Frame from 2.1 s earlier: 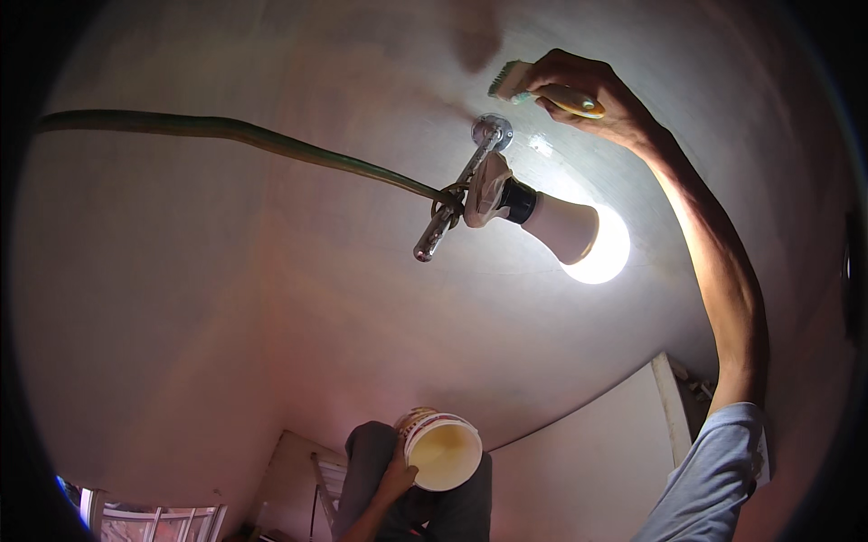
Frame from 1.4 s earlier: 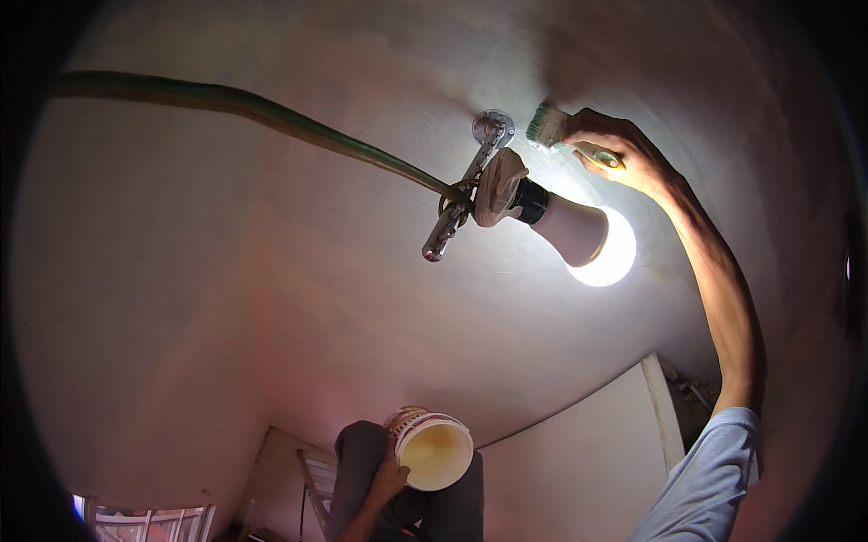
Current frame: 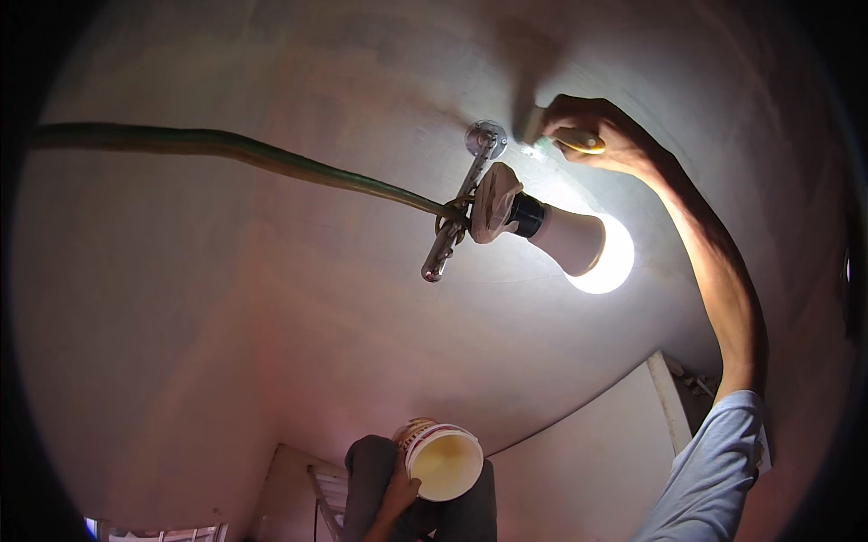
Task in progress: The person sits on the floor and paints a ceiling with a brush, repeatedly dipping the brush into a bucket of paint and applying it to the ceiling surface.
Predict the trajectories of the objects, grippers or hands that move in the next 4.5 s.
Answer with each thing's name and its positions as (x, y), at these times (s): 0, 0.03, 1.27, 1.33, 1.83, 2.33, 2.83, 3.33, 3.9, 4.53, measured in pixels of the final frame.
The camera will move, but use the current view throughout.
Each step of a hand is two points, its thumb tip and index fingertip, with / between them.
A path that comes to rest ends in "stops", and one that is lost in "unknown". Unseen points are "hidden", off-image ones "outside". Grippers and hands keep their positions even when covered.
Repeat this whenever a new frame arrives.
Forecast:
green and yellow paintbrush: (556, 133) (588, 150) (586, 67) (585, 72) (539, 39) (635, 127) (514, 43) (516, 75) (650, 191) (473, 83)
small white paint bucket: (442, 461) (442, 462) (434, 460) (434, 460) (439, 465) (433, 462) (431, 458) (418, 454) (429, 459) (432, 461)
right hand: (560, 132)/(551, 126) (586, 144)/(578, 139) (585, 64)/(585, 58) (585, 70)/(587, 65) (518, 52)/(511, 33) (628, 130)/(623, 119) (535, 62)/(522, 46) (577, 112)/(568, 96) (651, 201)/(647, 187) (480, 97)/(458, 83)

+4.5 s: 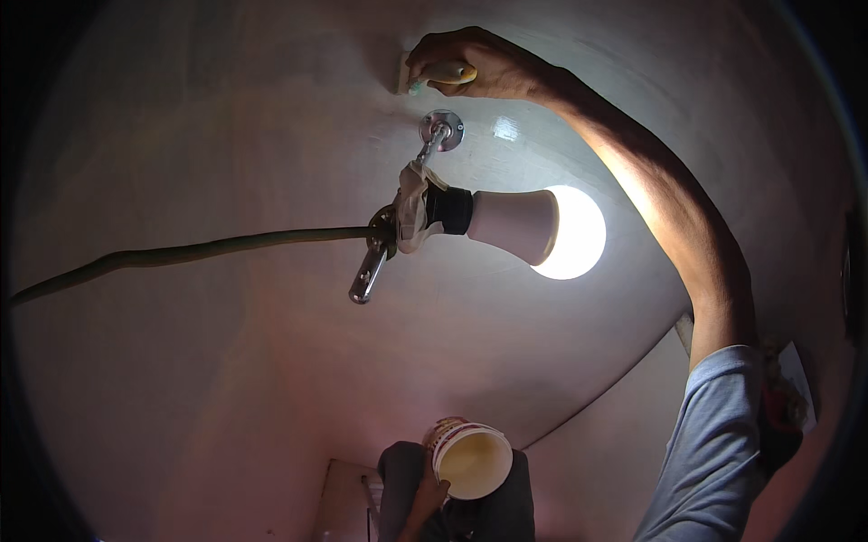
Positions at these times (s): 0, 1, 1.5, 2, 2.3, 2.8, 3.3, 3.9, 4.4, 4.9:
green and yellow paintbrush: (430, 73) (643, 200) (655, 180) (559, 83) (637, 134) (703, 197) (646, 177) (676, 217) (682, 234) (690, 165)
small white paint bucket: (472, 459) (462, 460) (461, 458) (459, 458) (458, 458) (458, 457) (453, 458) (458, 461) (456, 460) (451, 460)
left hand: (446, 483)/(427, 451) (438, 484)/(429, 459) (435, 481)/(428, 457) (431, 480)/(425, 454) (431, 480)/(427, 453) (431, 480)/(428, 453) (427, 480)/(425, 454) (431, 483)/(430, 457) (428, 481)/(428, 459) (425, 481)/(421, 458)
right hand: (443, 86)/(414, 78) (655, 217)/(646, 204) (663, 176)/(652, 169) (556, 86)/(560, 87) (635, 135)/(638, 131) (702, 195)/(702, 194) (650, 180)/(652, 176) (675, 217)/(674, 213) (683, 237)/(684, 233) (692, 165)/(688, 161)

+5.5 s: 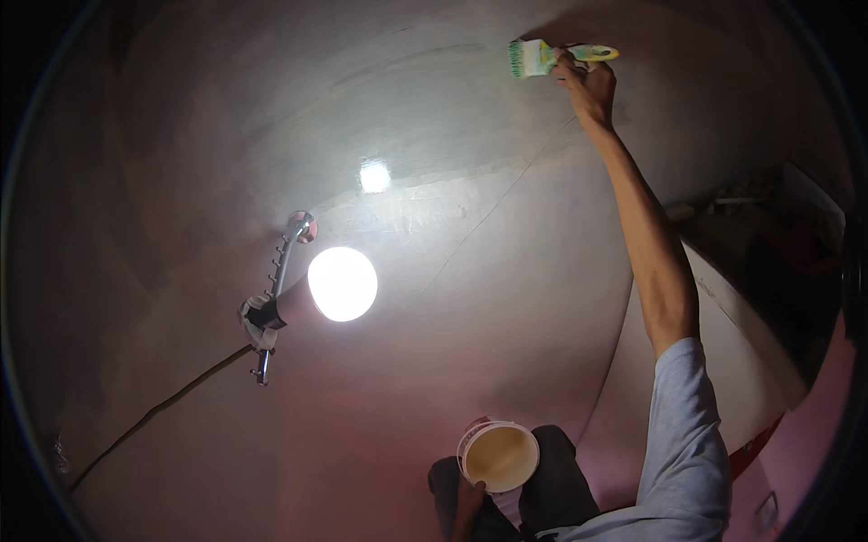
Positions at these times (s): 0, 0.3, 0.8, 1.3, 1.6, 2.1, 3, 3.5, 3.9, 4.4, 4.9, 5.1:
green and yellow paintbrush: (557, 57) (658, 111) (550, 426) (538, 447) (539, 438) (509, 435) (499, 431) (501, 434) (494, 434) (508, 437) (505, 429) (505, 422)
small white paint bucket: (499, 455) (502, 453) (501, 452) (499, 446) (505, 438) (507, 437) (505, 428) (503, 417) stops
left hand: (483, 484)/(474, 463) (484, 482)/(476, 461) (481, 481)/(476, 464) (476, 472)/(472, 456) (483, 464)/(477, 444) (487, 462)/(482, 443) (486, 455)/(481, 437) (482, 443)/(476, 424) (476, 441)/(466, 421) (480, 442)/(473, 421) stops
right hand: (562, 52)/(565, 55) (663, 111)/(663, 110) (563, 419)/(558, 420) (550, 444)/(547, 441) (547, 437)/(545, 432) (516, 439)/(508, 433) (502, 436)/(497, 430) (503, 436)/(497, 429) (500, 436)/(492, 429) (506, 440)/(505, 431) (507, 435)/(504, 428) (504, 426)/(506, 420)

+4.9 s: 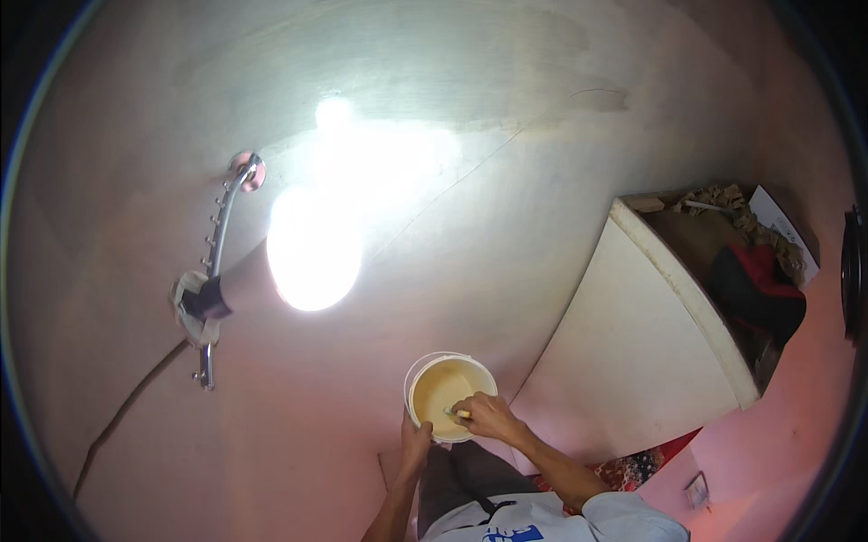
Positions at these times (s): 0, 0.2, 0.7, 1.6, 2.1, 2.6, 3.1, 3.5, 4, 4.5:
green and yellow paintbrush: (458, 413) (458, 406) (496, 367) (571, 178) (608, 108) (616, 163) (584, 148) (684, 151) (583, 161) (675, 174)
small white paint bucket: (452, 398) (449, 397) (446, 387) (403, 408) (391, 410) (377, 431) (388, 417) (395, 416) (393, 426) (390, 430)
left hand: (428, 423)/(422, 399) (430, 423)/(422, 400) (425, 418)/(421, 405) (383, 443)/(383, 430) (375, 439)/(376, 430) (356, 469)/(357, 456) (371, 439)/(367, 428) (369, 433)/(375, 431) (373, 448)/(378, 445) (371, 453)/(375, 448)
right hand: (461, 420)/(456, 411) (458, 410)/(458, 403) (521, 355)/(504, 363) (582, 183)/(580, 179) (613, 107)/(615, 102) (575, 166)/(589, 154) (581, 149)/(591, 138) (680, 150)/(684, 145) (581, 163)/(591, 149) (666, 175)/(672, 168)

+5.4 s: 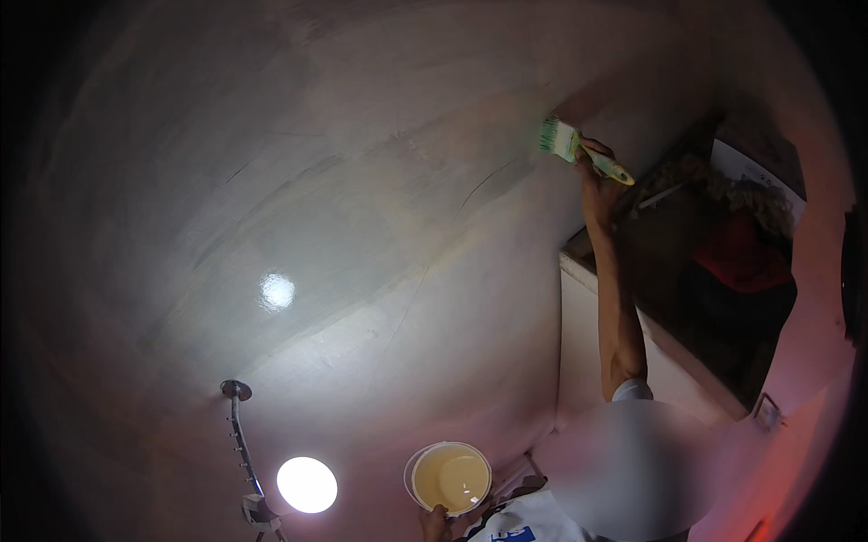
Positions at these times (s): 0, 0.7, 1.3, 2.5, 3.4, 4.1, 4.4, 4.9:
green and yellow paintbrush: (583, 150) (526, 177) (423, 222) (472, 194) (530, 189) (462, 232) (571, 156) (533, 182)
right hand: (575, 155)/(579, 143) (521, 181)/(523, 170) (415, 235)/(410, 216) (472, 199)/(472, 185) (523, 189)/(525, 178) (459, 237)/(458, 221) (566, 159)/(569, 144) (525, 184)/(529, 172)

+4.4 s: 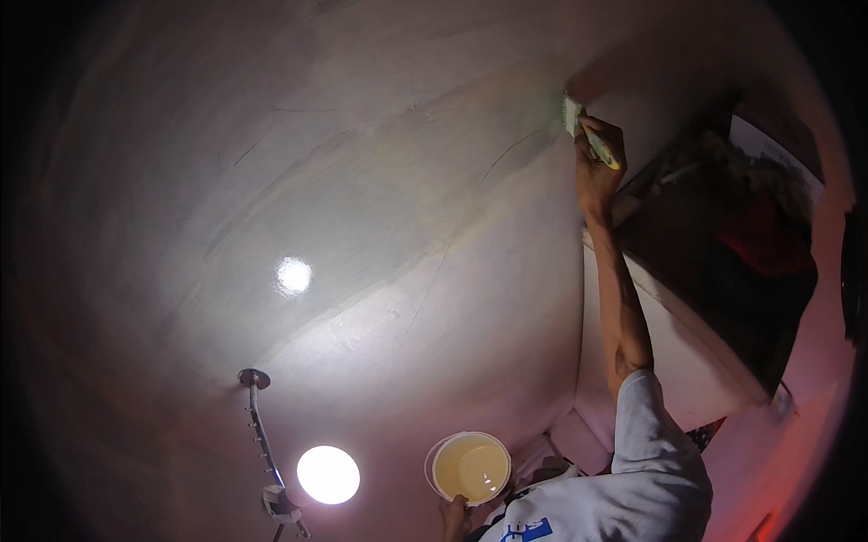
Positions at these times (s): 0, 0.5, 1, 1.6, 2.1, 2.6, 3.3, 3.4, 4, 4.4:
green and yellow paintbrush: (586, 130) (546, 157) (608, 143) (622, 143) (598, 162) (641, 138) (604, 109) (616, 101) (568, 125) (628, 78)
left hand: (465, 497)/(457, 485) (461, 495)/(459, 488) (465, 493)/(463, 483) (466, 493)/(469, 487) (466, 499)/(471, 494) (468, 493)/(474, 489) (477, 499)/(475, 504) (470, 488)/(478, 493) (468, 494)/(475, 495) (473, 487)/(478, 484)
right hand: (581, 132)/(583, 117) (538, 160)/(542, 147) (602, 145)/(604, 135) (622, 143)/(622, 136) (589, 169)/(595, 158) (638, 135)/(641, 131) (605, 108)/(606, 101) (615, 97)/(615, 92) (555, 131)/(556, 117) (626, 75)/(628, 70)

